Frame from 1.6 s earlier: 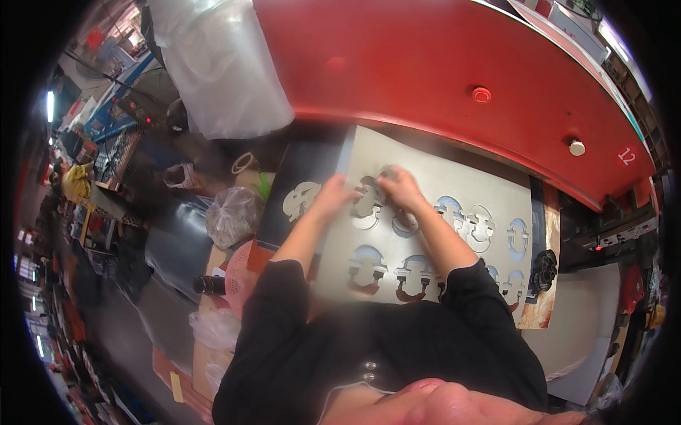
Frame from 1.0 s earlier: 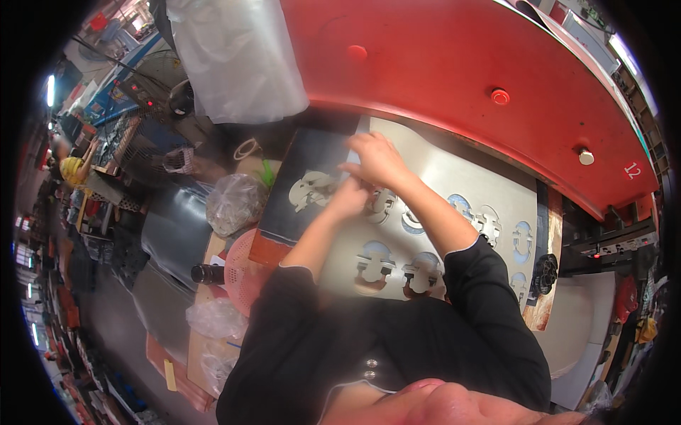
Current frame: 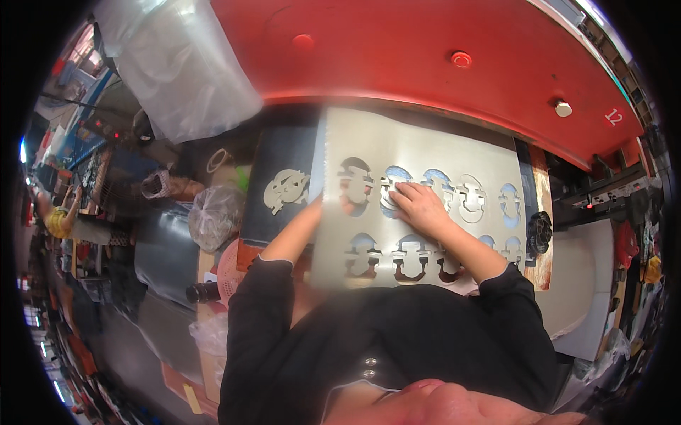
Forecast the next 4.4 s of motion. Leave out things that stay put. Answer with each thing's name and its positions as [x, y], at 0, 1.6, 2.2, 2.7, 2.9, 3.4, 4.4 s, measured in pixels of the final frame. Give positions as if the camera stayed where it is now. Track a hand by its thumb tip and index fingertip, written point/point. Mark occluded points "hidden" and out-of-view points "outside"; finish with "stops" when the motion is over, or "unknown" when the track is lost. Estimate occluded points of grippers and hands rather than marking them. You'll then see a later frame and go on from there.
beige U-shaped cutout piece: [395, 195] [389, 193] [419, 169] [311, 177] [270, 188] [282, 191] [282, 191]
left hand: [361, 200]/[369, 190] [309, 179]/[309, 167] [325, 182]/[317, 165] [339, 187]/[334, 165] [335, 181]/[326, 157] [342, 194]/[327, 169] [345, 173]/[348, 167]
right hand: [397, 215]/[394, 192] [401, 191]/[396, 176] [424, 163]/[419, 157] [329, 165]/[325, 160] [280, 170]/[286, 160] [468, 215]/[474, 206] [474, 214]/[484, 197]

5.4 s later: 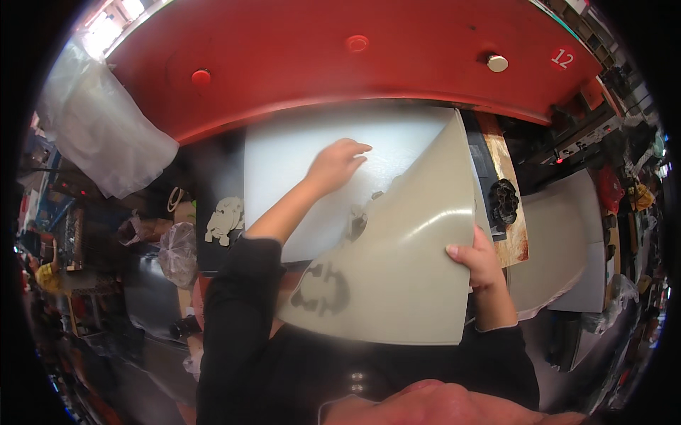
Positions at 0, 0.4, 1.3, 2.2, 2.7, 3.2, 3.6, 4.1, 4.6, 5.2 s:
beige sheet with die-cut holes: [399, 260] [395, 267] [440, 214] [428, 211] [426, 205] [421, 208] [417, 208] [414, 209] [419, 212] [406, 211]
left hand: [366, 165]/[372, 155] [415, 189]/[416, 185] [365, 205]/[365, 201] [365, 229]/[364, 221] [364, 230]/[363, 222] [367, 231]/[364, 223] [367, 231]/[364, 224] [370, 233]/[366, 226] [385, 220]/[381, 214] [232, 176]/[229, 167]
right hand: [450, 248]/[438, 220] [434, 270]/[420, 243] [381, 266]/[380, 246] [368, 266]/[358, 224] [369, 261]/[361, 222] [376, 270]/[366, 223] [362, 279]/[355, 221] [377, 277]/[367, 229] [373, 250]/[375, 235] [382, 206]/[387, 208]

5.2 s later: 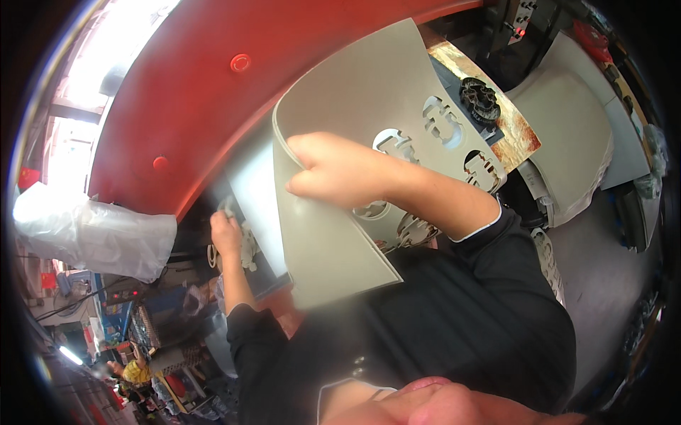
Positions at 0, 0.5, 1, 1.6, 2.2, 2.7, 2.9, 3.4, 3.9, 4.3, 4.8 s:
beige sheet with die-cut holes: [372, 165] [364, 160] [371, 165] [371, 187] [367, 184] [370, 186] [371, 182] [371, 175] stops
beige U-shaped cutout piece: [228, 208] [242, 221] [242, 221] hidden hidden hidden hidden hidden hidden hidden hidden
beige U-shaped cutout piece: hidden hidden [271, 204] [242, 209] [231, 208] stops
left hand: [232, 215]/[227, 210] [331, 206]/[330, 182] [276, 217]/[274, 208] [251, 210]/[233, 206] [220, 201]/[218, 203] [263, 236]/[253, 223] [260, 235]/[251, 223] [240, 235]/[232, 233] [245, 207]/[242, 205] [225, 232]/[228, 228] [240, 244]/[234, 241]
right hand: [299, 181]/[312, 179] [298, 190]/[317, 190] [299, 177]/[304, 173] [296, 129]/[302, 130] [471, 134]/[482, 119] [470, 138]/[481, 122] [470, 136]/[481, 120] [477, 133]/[488, 120] stops

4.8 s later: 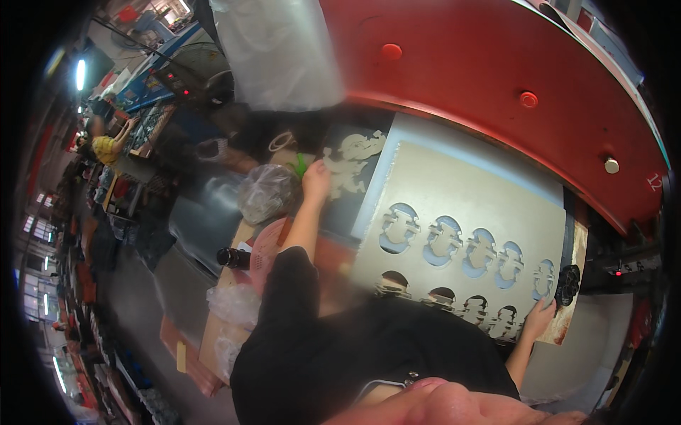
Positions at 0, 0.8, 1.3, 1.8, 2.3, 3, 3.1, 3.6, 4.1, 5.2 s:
beige sheet with die-cut holes: [468, 244] [468, 244] [473, 247] [467, 254] [468, 252] [467, 242] [467, 242] [467, 242] [467, 242] [484, 177]
black oval cutting die: [568, 285] [568, 285] [568, 285] [568, 285] [567, 272] [436, 170] [419, 171] [419, 169] [417, 178] hidden
sliding wooden tray with white cutting board: [447, 221] [447, 221] [447, 221] [447, 221] [447, 221] [447, 221] [447, 221] [447, 221] [447, 221] [465, 156]
left hand: [327, 168]/[323, 160] [352, 207]/[344, 206] [380, 256]/[357, 233] [379, 256]/[362, 233] [375, 242]/[362, 222] [402, 234]/[401, 211] [402, 235]/[401, 211] [405, 235]/[403, 212] [405, 236]/[402, 214] [401, 186]/[386, 167]
right hand: [544, 299]/[554, 299] [545, 298]/[555, 299] [547, 299]/[557, 297] [554, 297]/[564, 295] [558, 282]/[582, 268] [429, 190]/[455, 162] [413, 189]/[437, 157] [405, 188]/[428, 156] [414, 189]/[440, 160] [595, 140]/[592, 148]

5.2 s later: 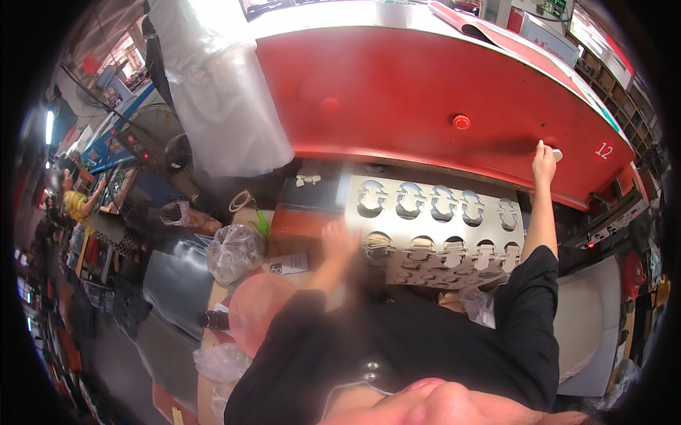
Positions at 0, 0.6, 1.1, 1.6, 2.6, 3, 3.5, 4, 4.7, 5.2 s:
beige sheet with die-cut holes: [436, 207] [439, 198] [438, 200] [435, 210] [419, 264] stops
black oval cutting die: hidden hidden hidden [375, 170] [372, 211] [392, 208] [424, 204] [402, 221] [422, 213] [411, 217]
sliding wooden tray with white cutting board: [415, 191] [418, 186] [417, 191] [412, 198] [406, 246] stops
left hand: [358, 232]/[341, 216] [360, 216]/[344, 202] [363, 216]/[347, 203] [357, 239]/[344, 225] [351, 210]/[349, 214] [353, 210]/[349, 217] [352, 213]/[347, 217] [377, 203]/[381, 194] [325, 210]/[319, 202] [328, 219]/[321, 207]
right hand: [538, 142]/[537, 150] [546, 148]/[544, 158] [403, 219]/[415, 205] [403, 240]/[413, 227] [355, 212]/[375, 186] [385, 199]/[392, 183] [433, 187]/[418, 191] [408, 206]/[398, 195] [417, 203]/[426, 187] [401, 215]/[414, 190]

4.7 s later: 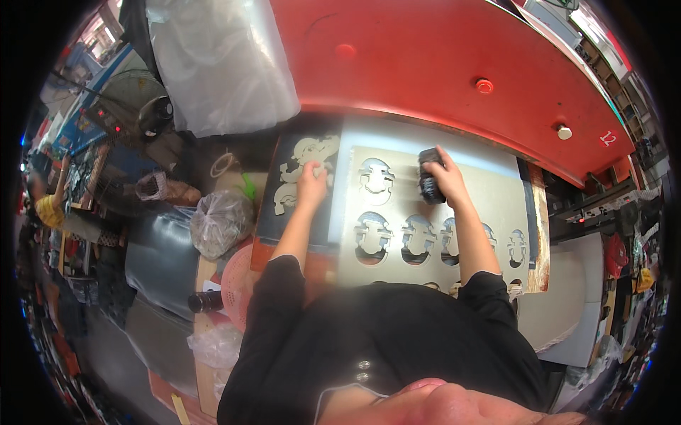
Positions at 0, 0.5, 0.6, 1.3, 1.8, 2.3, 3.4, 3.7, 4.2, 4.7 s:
beige sheet with die-cut holes: [436, 234] [436, 234] [436, 234] [436, 234] [444, 187] [443, 167] stops
sliding wooden tray with white cutting board: [413, 210] [413, 210] [413, 210] [413, 210] [419, 170] [421, 152] [414, 152] stops
left hand: [324, 171]/[316, 162] [326, 180]/[317, 167] [328, 180]/[319, 165] [353, 252]/[334, 231] [362, 209]/[348, 193] [361, 177]/[346, 154] [367, 179]/[349, 155] [369, 179]/[350, 155] [372, 180]/[353, 155] [379, 177]/[358, 154]
right hand: [428, 165]/[435, 149] [409, 177]/[422, 151] [407, 179]/[419, 152] [441, 210]/[460, 187] [445, 177]/[457, 165] [556, 126]/[555, 131] [564, 129]/[559, 134] [560, 131]/[558, 136] [558, 131]/[559, 139] [480, 168]/[484, 171]

